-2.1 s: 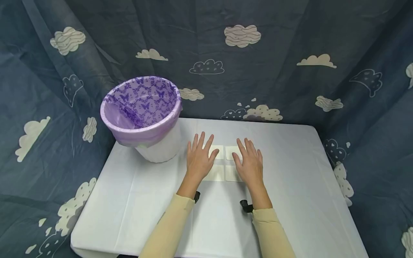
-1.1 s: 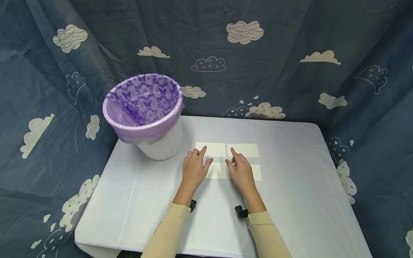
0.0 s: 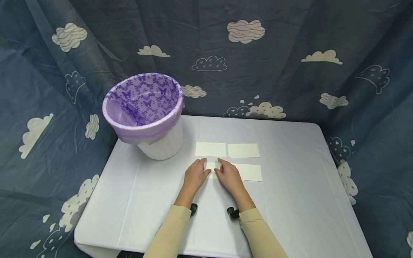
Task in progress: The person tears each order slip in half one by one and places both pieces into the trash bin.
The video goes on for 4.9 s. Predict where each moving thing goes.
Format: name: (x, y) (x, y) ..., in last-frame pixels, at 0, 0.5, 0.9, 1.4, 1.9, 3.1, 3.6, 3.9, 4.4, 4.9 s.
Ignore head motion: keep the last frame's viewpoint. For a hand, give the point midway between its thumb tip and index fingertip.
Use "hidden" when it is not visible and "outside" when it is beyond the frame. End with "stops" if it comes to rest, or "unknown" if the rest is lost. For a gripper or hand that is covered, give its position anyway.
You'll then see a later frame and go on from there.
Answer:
white paper order slip: (212, 169) (211, 169) (212, 169) (213, 171) (216, 168) (222, 170) stops
left hand: (214, 164) (215, 165) (216, 166) (216, 165) (221, 162) (228, 165) stops
right hand: (223, 163) (221, 165) (221, 165) (222, 164) (224, 161) (230, 165) stops

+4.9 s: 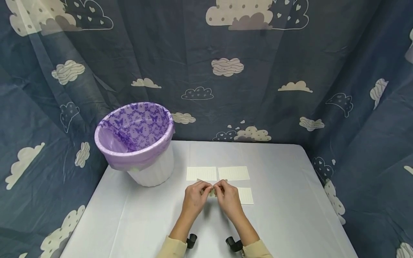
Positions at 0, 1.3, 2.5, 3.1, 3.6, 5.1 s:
white paper order slip: (212, 191) (211, 189) (210, 178) (203, 178) (203, 173) (160, 132)
left hand: (219, 186) (216, 182) (202, 177) (197, 175) (199, 169) (157, 135)
right hand: (220, 186) (221, 184) (226, 184) (231, 182) (230, 173) (184, 137)

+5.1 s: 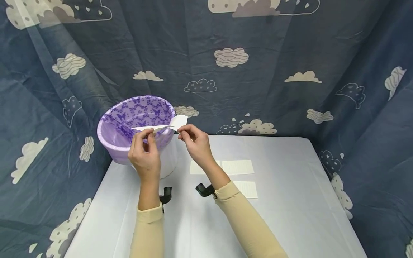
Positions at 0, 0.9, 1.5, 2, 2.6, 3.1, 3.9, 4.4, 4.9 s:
left hand: (159, 130) (151, 132) (153, 132) (161, 135) (185, 142) (198, 152) (209, 161) stops
right hand: (186, 132) (171, 129) (171, 128) (184, 131) (209, 141) (220, 153) (217, 159) stops

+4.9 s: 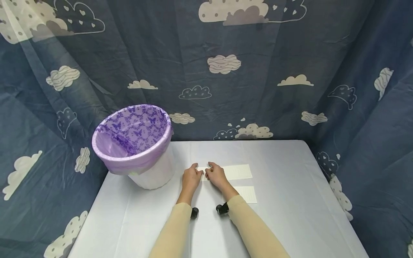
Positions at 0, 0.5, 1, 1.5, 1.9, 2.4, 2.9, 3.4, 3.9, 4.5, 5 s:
white paper order slip: (203, 173) (202, 172) (203, 172) (203, 171) (204, 174) (206, 171) (211, 170) stops
left hand: (206, 166) (206, 167) (208, 168) (208, 169) (209, 170) (211, 166) (216, 166) (218, 167) stops
right hand: (213, 165) (212, 167) (212, 167) (212, 168) (212, 170) (213, 166) (218, 166) (220, 167) stops

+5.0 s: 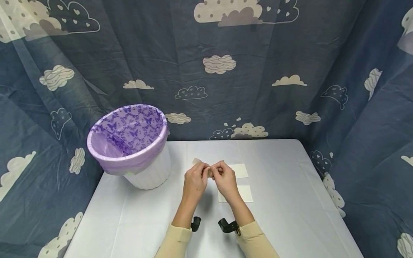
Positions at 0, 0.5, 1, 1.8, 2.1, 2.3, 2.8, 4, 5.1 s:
white paper order slip: (209, 171) (208, 170) (209, 170) (208, 170) (208, 168) (208, 167) (208, 166) (208, 164) (201, 153)
left hand: (215, 167) (214, 166) (214, 167) (211, 166) (210, 165) (209, 165) (206, 165) (199, 165) (198, 158)
right hand: (217, 168) (216, 167) (217, 167) (217, 167) (218, 167) (219, 168) (221, 168) (226, 168) (224, 157)

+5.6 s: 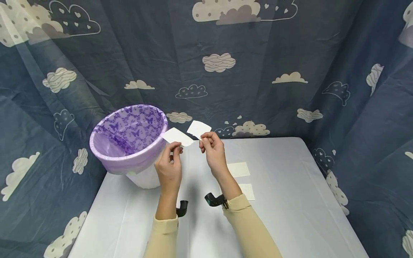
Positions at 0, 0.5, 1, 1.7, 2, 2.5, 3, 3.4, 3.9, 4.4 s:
white paper order slip: (187, 135) (153, 129) (150, 132) hidden hidden hidden hidden hidden hidden hidden
left hand: (185, 144) (152, 137) (143, 136) (146, 137) (164, 139) (184, 146) (191, 155) (200, 164) (218, 175) (236, 182)
right hand: (208, 138) (184, 129) (166, 130) (166, 131) (179, 131) (200, 142) (217, 156) (230, 168) (241, 175) (246, 181)

